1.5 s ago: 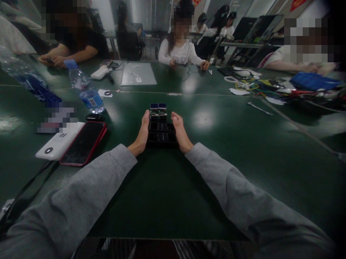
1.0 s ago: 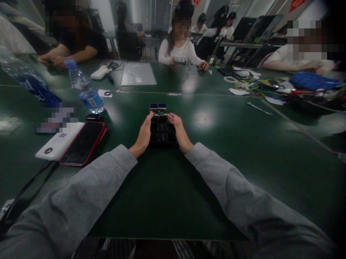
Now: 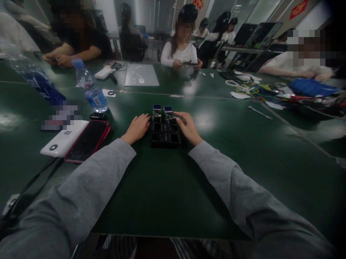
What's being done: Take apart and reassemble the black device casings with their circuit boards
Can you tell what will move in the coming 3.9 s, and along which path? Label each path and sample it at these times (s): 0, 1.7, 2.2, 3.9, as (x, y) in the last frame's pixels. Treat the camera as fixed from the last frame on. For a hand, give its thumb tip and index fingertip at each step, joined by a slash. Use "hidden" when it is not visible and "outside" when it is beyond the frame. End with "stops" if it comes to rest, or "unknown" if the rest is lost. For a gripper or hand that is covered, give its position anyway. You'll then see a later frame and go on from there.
green circuit board with small screen: (169, 114) (335, 171) (335, 171) hidden
right hand: (177, 118)/(174, 114) (249, 145)/(262, 131) (166, 142)/(163, 135) unknown

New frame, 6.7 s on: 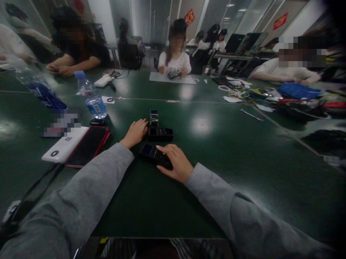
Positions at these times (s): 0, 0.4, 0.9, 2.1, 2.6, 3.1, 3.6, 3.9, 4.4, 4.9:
black device casing: (161, 134) (161, 134) (166, 135) (170, 140) (211, 148) (307, 167) stops
green circuit board with small screen: (154, 117) (154, 117) (154, 117) (154, 117) (154, 117) (154, 117) (154, 117) (156, 118) (165, 122) (165, 122)
right hand: (157, 166)/(155, 148) (172, 132)/(170, 124) (171, 129)/(169, 131) (171, 146)/(172, 131) unknown

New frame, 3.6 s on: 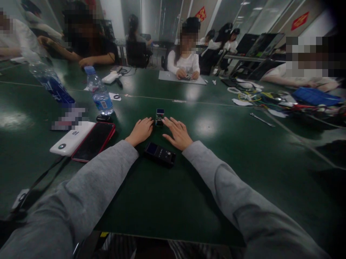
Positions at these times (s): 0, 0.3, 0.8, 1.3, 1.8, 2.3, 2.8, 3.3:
green circuit board with small screen: (160, 117) (163, 117) (172, 122) (171, 122) (175, 121) stops
right hand: (163, 134)/(162, 121) (167, 130)/(167, 125) (166, 133)/(165, 123) (176, 128)/(176, 124) (183, 125)/(185, 121) (182, 121)/(184, 121) (184, 124)/(183, 120) (175, 126)/(176, 119)

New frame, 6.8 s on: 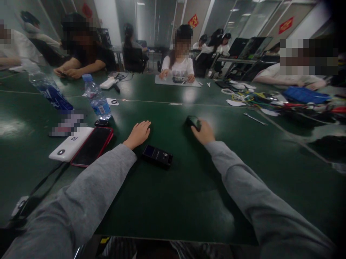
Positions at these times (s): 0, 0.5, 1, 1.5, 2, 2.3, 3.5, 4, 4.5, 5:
black device casing: (194, 124) (163, 130) (164, 130) (171, 128) (176, 125) (176, 125) (172, 127) (172, 127) (172, 127) (169, 129)
green circuit board with small screen: (193, 120) (161, 126) (163, 126) (171, 125) (176, 121) (176, 121) (169, 129) (169, 129) hidden hidden
right hand: (194, 127)/(198, 119) (173, 135)/(170, 124) (172, 135)/(172, 130) (173, 132)/(178, 132) (178, 127)/(183, 126) (181, 125)/(185, 120) (173, 135)/(174, 123) (175, 134)/(174, 124) (175, 135)/(172, 128) (172, 137)/(169, 134)

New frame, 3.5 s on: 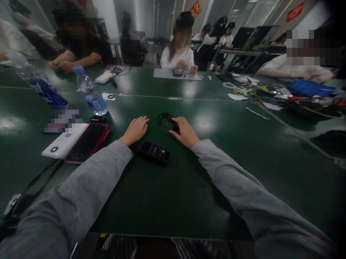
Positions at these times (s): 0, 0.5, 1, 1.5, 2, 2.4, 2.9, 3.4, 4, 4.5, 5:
black device casing: (169, 122) (170, 122) (169, 123) (166, 124) (166, 126) (175, 120) (174, 120) (182, 110) (185, 117) (184, 117) (184, 114)
green circuit board with small screen: (167, 125) (167, 125) hidden hidden hidden hidden hidden (171, 120) stops
right hand: (171, 131)/(172, 119) (173, 130)/(172, 120) (173, 131)/(169, 124) (170, 133)/(167, 130) (169, 134)/(166, 121) (176, 127)/(178, 116) (173, 129)/(175, 116) (180, 122)/(186, 107) (188, 118)/(190, 111) (187, 122)/(190, 114) (171, 130)/(168, 120)

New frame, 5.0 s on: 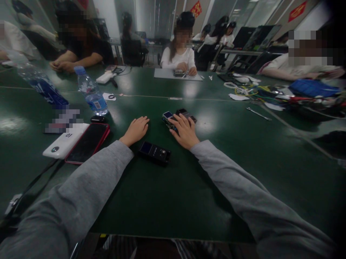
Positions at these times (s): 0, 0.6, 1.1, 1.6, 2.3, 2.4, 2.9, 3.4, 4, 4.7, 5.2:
black device casing: (155, 153) (155, 153) (155, 153) (155, 153) (155, 153) (155, 153) (155, 153) (155, 153) (155, 153) (150, 155) (165, 137)
right hand: (171, 130)/(169, 120) (175, 126)/(173, 116) (174, 123)/(176, 114) (176, 119)/(180, 113) (178, 119)/(177, 118) (180, 118)/(180, 116) (189, 116)/(189, 114) (189, 116)/(188, 117) (162, 136)/(160, 131) (143, 164)/(141, 144) (161, 139)/(161, 127)

